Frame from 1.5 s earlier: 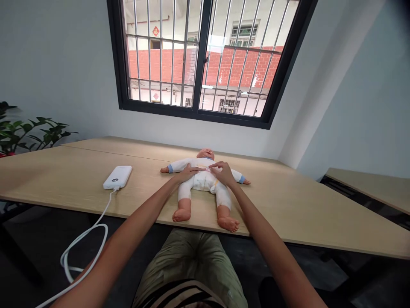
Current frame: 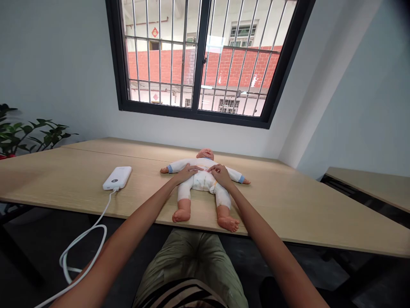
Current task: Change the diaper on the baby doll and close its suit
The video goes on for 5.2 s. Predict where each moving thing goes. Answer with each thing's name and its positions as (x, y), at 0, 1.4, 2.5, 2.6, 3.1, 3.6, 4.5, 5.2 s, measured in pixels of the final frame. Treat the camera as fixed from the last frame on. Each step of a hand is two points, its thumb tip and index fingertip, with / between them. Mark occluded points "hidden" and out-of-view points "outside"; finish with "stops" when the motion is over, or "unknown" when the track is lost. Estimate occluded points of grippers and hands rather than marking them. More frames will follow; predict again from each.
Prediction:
right hand: (213, 171)/(207, 171) (213, 172)/(204, 171) (212, 172)/(207, 170) (213, 172)/(207, 170) (212, 172)/(207, 170) (212, 172)/(207, 170) (212, 172)/(207, 170) (214, 168)/(211, 163)

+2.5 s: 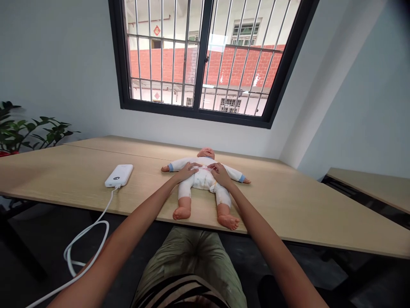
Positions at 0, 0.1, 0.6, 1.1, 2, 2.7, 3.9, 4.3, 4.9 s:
baby doll in white suit: (205, 169) (205, 169) (205, 169) (205, 169) (205, 169) (205, 169) (205, 169) (208, 164) (213, 157)
white disposable diaper: (204, 179) (204, 179) (204, 179) (204, 179) (204, 179) (204, 178) (205, 178) (205, 178) (212, 169)
left hand: (198, 170)/(203, 166) (198, 169)/(202, 166) (199, 170)/(201, 164) (199, 170)/(202, 164) (199, 170)/(202, 164) (198, 170)/(202, 164) (197, 166)/(195, 160) unknown

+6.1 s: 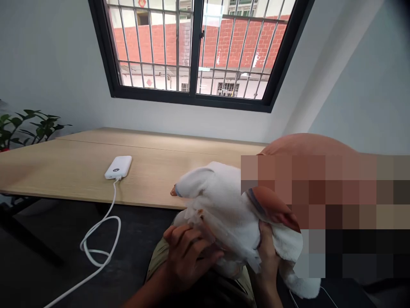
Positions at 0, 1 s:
left hand: (219, 248)/(209, 246) (225, 256)/(223, 252)
right hand: (260, 217)/(260, 207) (262, 223)/(272, 215)

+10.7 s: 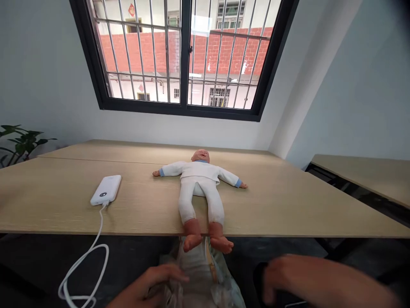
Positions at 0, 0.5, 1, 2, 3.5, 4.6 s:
left hand: (199, 285)/(205, 269) (201, 287)/(207, 291) (184, 208)/(187, 204) (199, 192)/(199, 188) (198, 174)/(192, 170) (202, 180)/(198, 174)

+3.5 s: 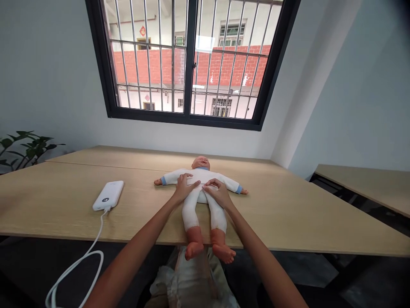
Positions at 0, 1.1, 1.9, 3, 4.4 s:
white disposable diaper: (195, 281) (195, 281) (195, 281) (195, 281) (194, 291)
left hand: (199, 182)/(193, 178) (203, 188)/(199, 181) (204, 189)/(199, 183) (202, 187)/(200, 183) outside
right hand: (204, 187)/(207, 186) (205, 190)/(214, 190) stops

